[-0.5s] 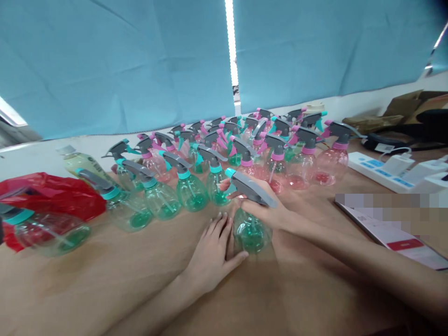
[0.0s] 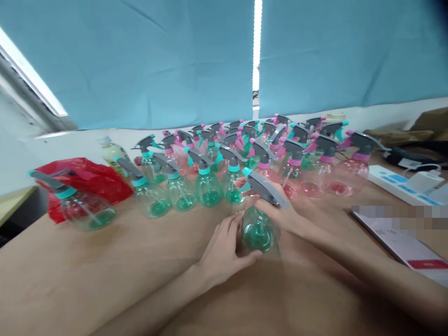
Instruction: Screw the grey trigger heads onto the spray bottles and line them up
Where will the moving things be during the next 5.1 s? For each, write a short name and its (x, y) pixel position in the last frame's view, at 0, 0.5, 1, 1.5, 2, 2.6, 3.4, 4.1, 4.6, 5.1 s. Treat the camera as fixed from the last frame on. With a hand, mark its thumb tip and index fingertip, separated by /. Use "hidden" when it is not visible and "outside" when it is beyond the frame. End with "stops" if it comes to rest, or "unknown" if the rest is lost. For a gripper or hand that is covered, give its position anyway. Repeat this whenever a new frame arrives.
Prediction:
green spray bottle with grey trigger head: (260, 220) (151, 257) (101, 231) (116, 210) (114, 201) stops
green spray bottle with grey trigger head: (149, 193) (149, 193) (149, 193) (149, 202) (149, 206) (181, 238) (269, 229) (262, 221) stops
right hand: (250, 201)/(238, 185) (125, 239)/(129, 221) (99, 204)/(114, 192) (117, 178)/(137, 166) (123, 183)/(136, 175) (137, 221)/(153, 206) (254, 208)/(253, 201) (246, 196)/(257, 201) (247, 193)/(267, 201) (249, 195)/(247, 196)

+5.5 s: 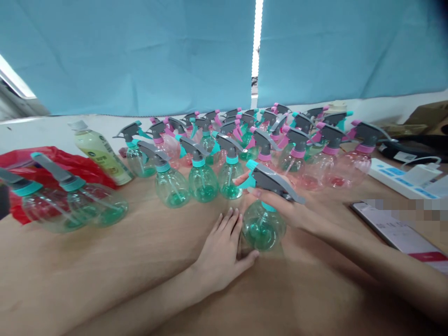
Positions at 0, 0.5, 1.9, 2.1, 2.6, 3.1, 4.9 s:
right hand: (251, 190)/(244, 187) (252, 191)/(243, 185) (252, 189)/(256, 192) (251, 190)/(247, 184) (252, 191)/(247, 185) (253, 192)/(243, 182) (259, 193)/(262, 193)

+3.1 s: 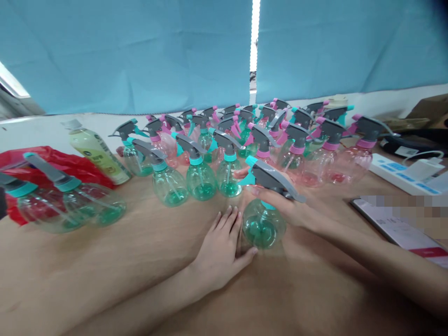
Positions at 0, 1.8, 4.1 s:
right hand: (250, 190)/(241, 180) (256, 191)/(260, 191) unknown

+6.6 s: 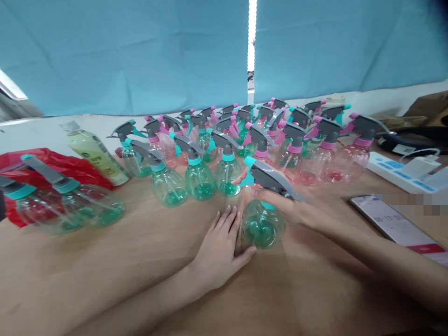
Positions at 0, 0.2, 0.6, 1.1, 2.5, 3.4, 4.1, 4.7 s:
green spray bottle with grey trigger head: (262, 215) (263, 214) (264, 214) (264, 215) (253, 219) (127, 246) (127, 204) (128, 193)
left hand: (257, 250)/(244, 216) (258, 251)/(243, 216) (258, 250)/(244, 216) (257, 250)/(243, 216) (256, 252)/(239, 210) (131, 270)/(113, 234) (119, 281)/(112, 250) (116, 281)/(110, 249)
right hand: (250, 190)/(255, 192) (248, 188)/(262, 190) (246, 186)/(260, 194) (246, 189)/(254, 195) (234, 194)/(231, 179) (98, 256)/(117, 229) (109, 199)/(121, 183) (125, 207)/(137, 192)

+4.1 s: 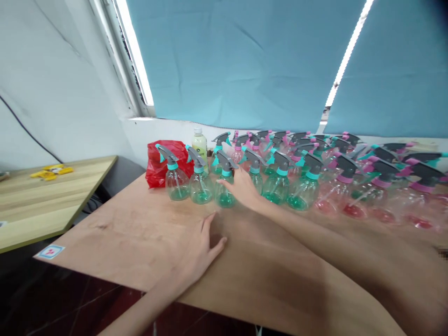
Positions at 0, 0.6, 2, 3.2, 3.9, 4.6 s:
green spray bottle with grey trigger head: (226, 186) (227, 177) stops
green spray bottle with grey trigger head: (255, 178) (255, 178) (296, 225) (343, 216) (345, 216) (340, 216)
left hand: (222, 237)/(215, 215) (222, 236)/(216, 213) (312, 255)/(290, 211) (320, 246)/(307, 219) stops
right hand: (220, 179)/(226, 169) (239, 186)/(241, 179) (296, 238)/(307, 219) (341, 190)/(332, 186) (347, 187)/(359, 197) (340, 191)/(332, 186)

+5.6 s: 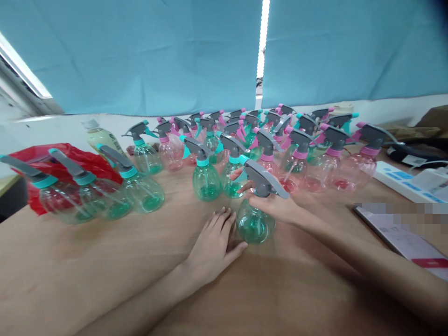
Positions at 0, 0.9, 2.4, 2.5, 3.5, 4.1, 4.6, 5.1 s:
right hand: (248, 196)/(230, 178) (249, 196)/(255, 195) (250, 196)/(230, 177) (251, 198)/(232, 176) (250, 197)/(243, 186) (250, 197)/(249, 190) (248, 197)/(231, 178) (251, 198)/(232, 176)

